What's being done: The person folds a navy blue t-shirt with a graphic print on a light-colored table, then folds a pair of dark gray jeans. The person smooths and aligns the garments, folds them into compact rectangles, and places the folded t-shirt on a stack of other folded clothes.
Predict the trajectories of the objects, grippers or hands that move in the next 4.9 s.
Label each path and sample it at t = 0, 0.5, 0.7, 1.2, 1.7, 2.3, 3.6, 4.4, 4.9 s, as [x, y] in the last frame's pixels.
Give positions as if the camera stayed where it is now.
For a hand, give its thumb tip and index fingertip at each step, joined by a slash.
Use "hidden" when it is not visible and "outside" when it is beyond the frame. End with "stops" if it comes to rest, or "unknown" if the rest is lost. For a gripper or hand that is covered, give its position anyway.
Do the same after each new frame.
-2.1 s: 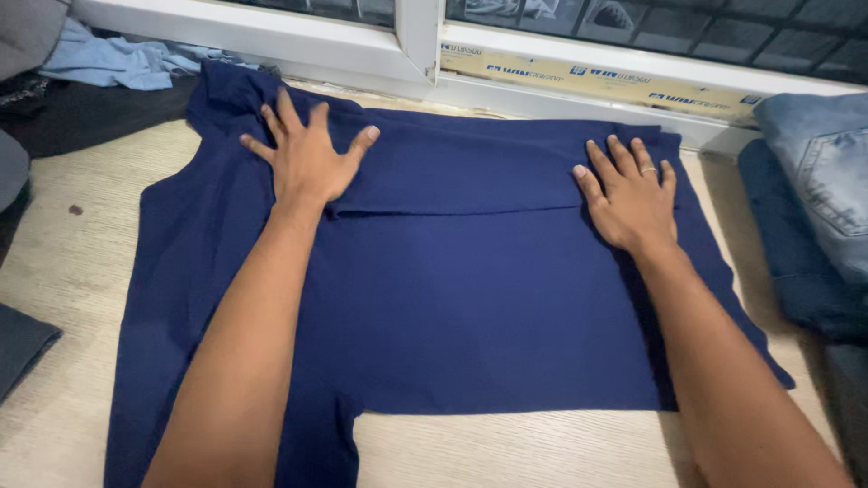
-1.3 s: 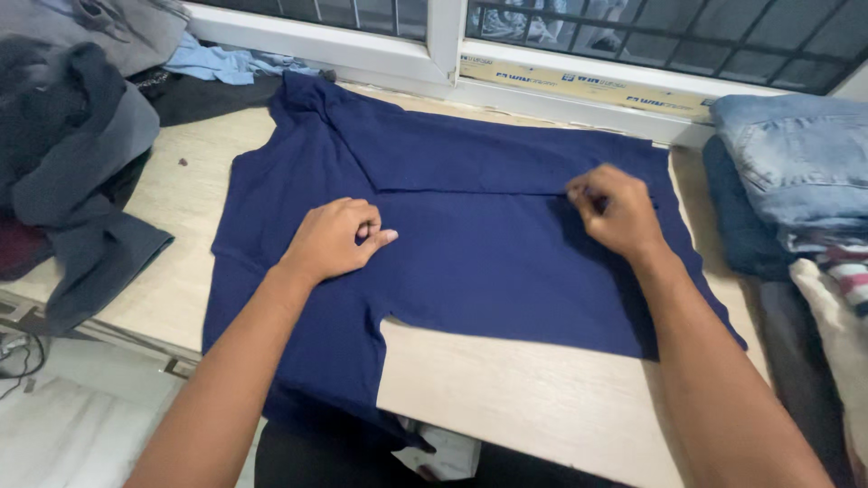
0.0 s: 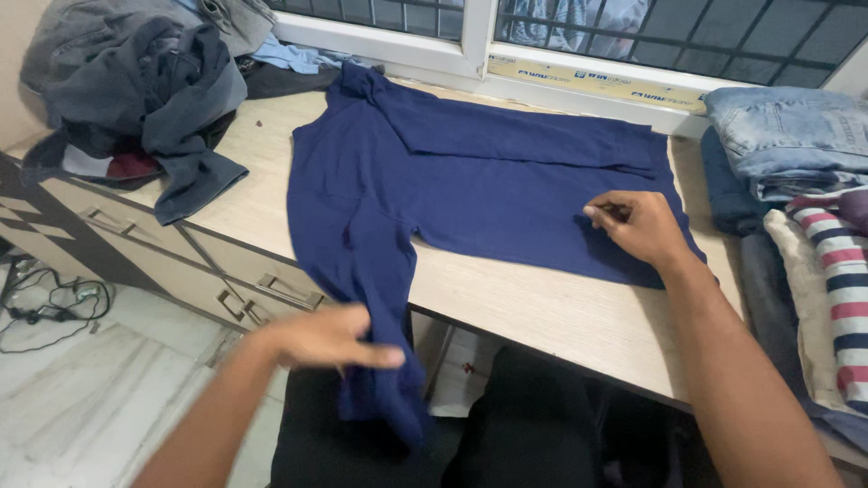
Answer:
navy blue t-shirt with shield print: [468, 187] [479, 168] [480, 168] [471, 163] [463, 179] [447, 166] [472, 158] [463, 184] [469, 177]
left hand: [394, 348]/[376, 336] [270, 98]/[328, 135] [312, 146]/[293, 160] [282, 154]/[271, 151] [299, 156]/[262, 124] [303, 33]/[284, 22] [326, 164]/[294, 161] [274, 183]/[251, 177] [323, 121]/[313, 118]
right hand: [590, 212]/[589, 206] [614, 262]/[610, 218] [613, 259]/[614, 227] [623, 253]/[622, 241] [627, 243]/[632, 230] [645, 193]/[646, 163] [639, 179]/[686, 161] [652, 212]/[676, 187] [648, 175]/[670, 174]

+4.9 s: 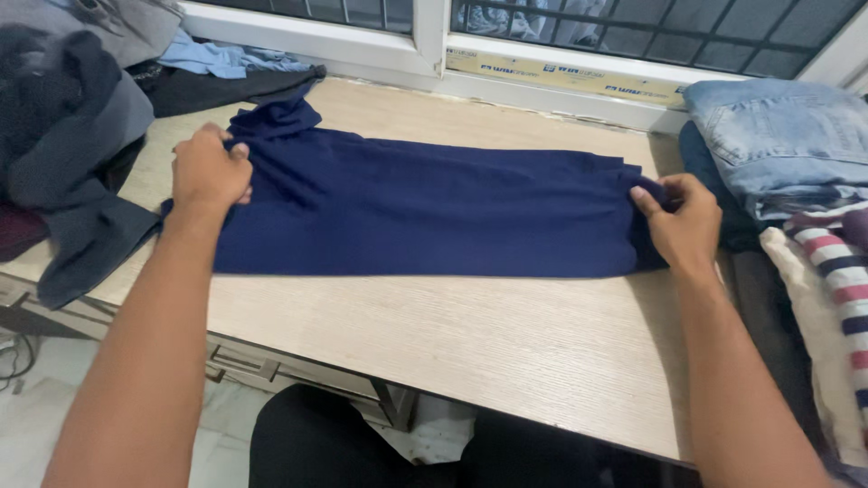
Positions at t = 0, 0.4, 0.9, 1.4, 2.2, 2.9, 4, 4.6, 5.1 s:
navy blue t-shirt with shield print: [434, 210] [427, 215] [434, 219] [434, 219] [389, 214] [429, 219] [438, 226] [442, 226] [434, 224]
left hand: [252, 157]/[239, 153] [322, 209]/[311, 173] [324, 223]/[315, 188] [327, 211]/[312, 189] [316, 213]/[298, 216] [310, 218]/[291, 201] [201, 235]/[207, 251] [378, 226]/[374, 192] [388, 238]/[376, 190]
right hand: [633, 195]/[656, 191] [599, 202]/[618, 168] [573, 228]/[584, 191] [343, 145]/[346, 119] outside [562, 153]/[565, 118] [576, 193]/[594, 179] [614, 203]/[640, 179] [587, 193]/[599, 194]

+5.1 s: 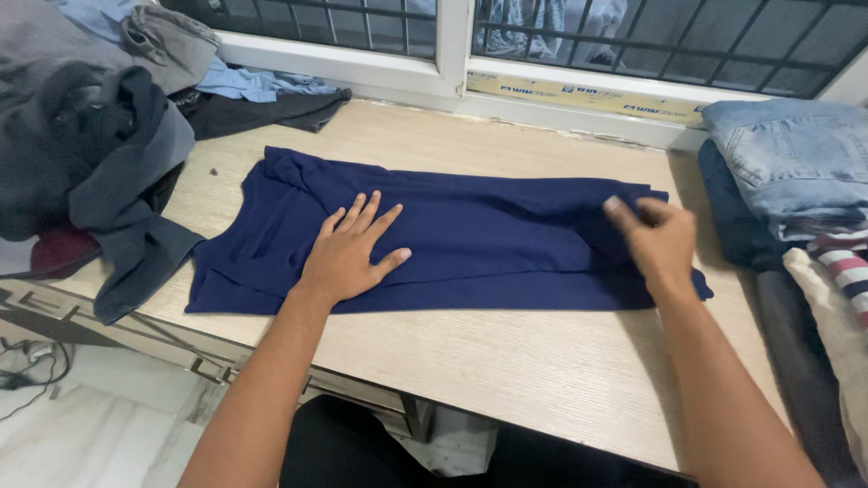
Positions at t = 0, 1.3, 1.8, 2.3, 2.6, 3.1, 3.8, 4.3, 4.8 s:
navy blue t-shirt with shield print: [454, 241] [454, 236] [461, 229] [464, 228] [459, 226] [455, 219] [455, 219] [455, 219] [439, 223]
left hand: [409, 255]/[397, 208] [413, 262]/[402, 210] [323, 237]/[311, 231] [345, 239]/[334, 234] [327, 238]/[316, 216] [431, 240]/[437, 209] [563, 220]/[558, 185] [585, 224]/[579, 191] [586, 224]/[578, 191]
right hand: [609, 211]/[622, 211] [576, 216]/[576, 189] [576, 215]/[578, 189] [575, 210]/[583, 184] [574, 210]/[584, 184] [573, 213]/[581, 182] [580, 216]/[580, 190] [590, 214]/[588, 189] [620, 207]/[686, 204]

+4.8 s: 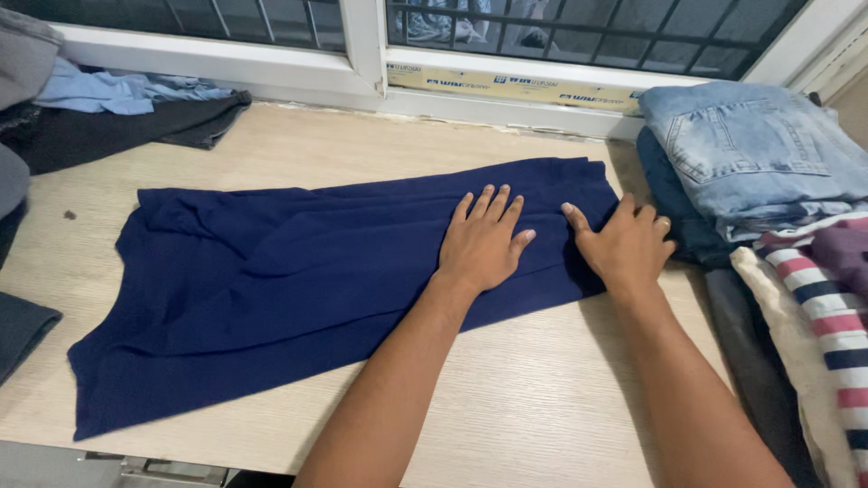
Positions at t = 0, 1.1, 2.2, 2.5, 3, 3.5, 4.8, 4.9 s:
navy blue t-shirt with shield print: [359, 271] [344, 276] [332, 275] [334, 276] [334, 276] [332, 275] [395, 273] [390, 262]
left hand: [531, 234]/[519, 197] [515, 187]/[518, 191] [507, 203]/[482, 154] [537, 233]/[516, 183] [538, 228]/[499, 164] [490, 232]/[473, 212] [424, 194]/[437, 179] [343, 171]/[383, 172]
right hand: [563, 211]/[627, 201] [548, 226]/[569, 179] [507, 243]/[506, 197] [504, 248]/[503, 202] [502, 242]/[505, 193] [529, 217]/[537, 196] [548, 213]/[570, 193] [534, 205]/[558, 180]

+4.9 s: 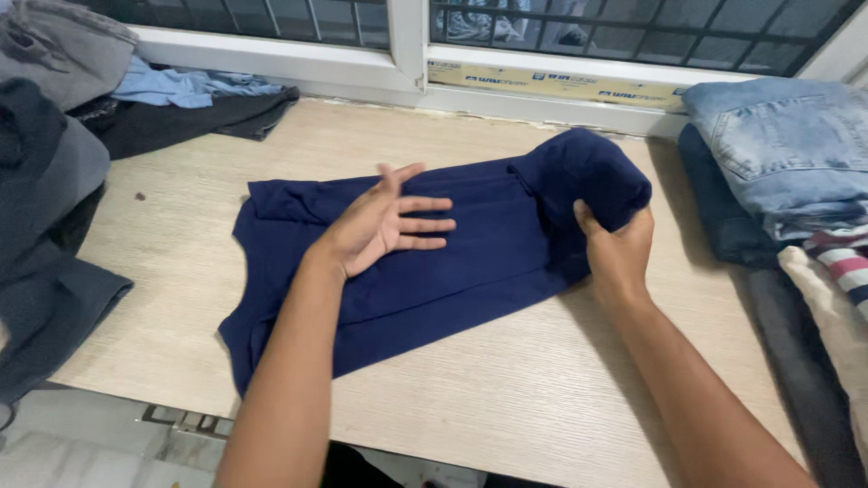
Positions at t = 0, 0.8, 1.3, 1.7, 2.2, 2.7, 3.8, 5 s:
navy blue t-shirt with shield print: [427, 255] [381, 267] [389, 271] [388, 269] [406, 275] [458, 291] [464, 267] [450, 266]
left hand: [389, 165]/[424, 167] [397, 210]/[399, 176] [410, 220]/[422, 178] [410, 214]/[415, 174] [431, 209]/[406, 176] [410, 211]/[376, 212] [408, 222]/[400, 169] [473, 243]/[470, 176]
right hand: [573, 203]/[598, 179] [479, 304]/[431, 267] [428, 321]/[427, 252] [444, 307]/[429, 263] [492, 258]/[475, 242] [541, 209]/[559, 211] [530, 217]/[532, 195] [488, 263]/[483, 209]

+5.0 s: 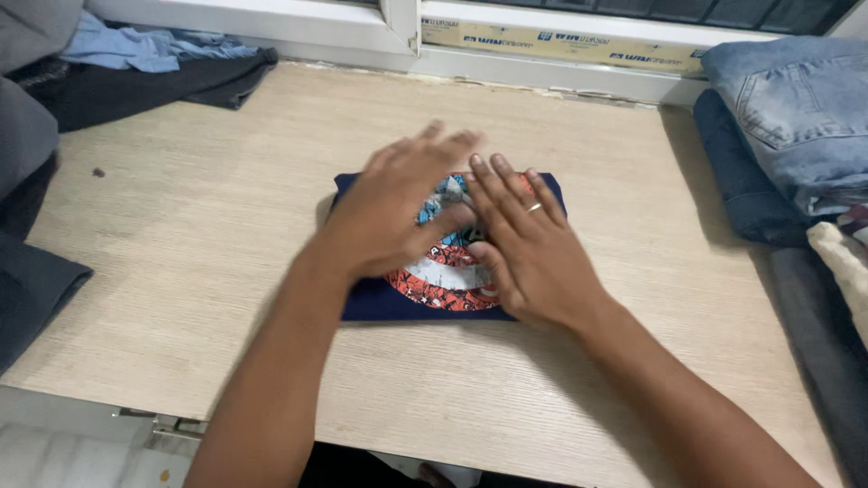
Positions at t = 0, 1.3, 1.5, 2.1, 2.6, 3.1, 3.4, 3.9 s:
navy blue t-shirt with shield print: [441, 247] [447, 233] [447, 233] [447, 233] [445, 230] [460, 230] [459, 225] [459, 254]
left hand: [467, 221]/[463, 144] [461, 202]/[421, 145] [459, 198]/[413, 143] [438, 188]/[390, 146] [365, 171]/[328, 190] [396, 195]/[377, 172] [400, 193]/[365, 151] [401, 211]/[391, 165]
right hand: [483, 243]/[478, 182] [480, 233]/[513, 170] [480, 235]/[520, 173] [481, 237]/[538, 176] [521, 207]/[566, 176] [539, 184]/[569, 162] [534, 189]/[568, 163] [554, 174]/[560, 196]

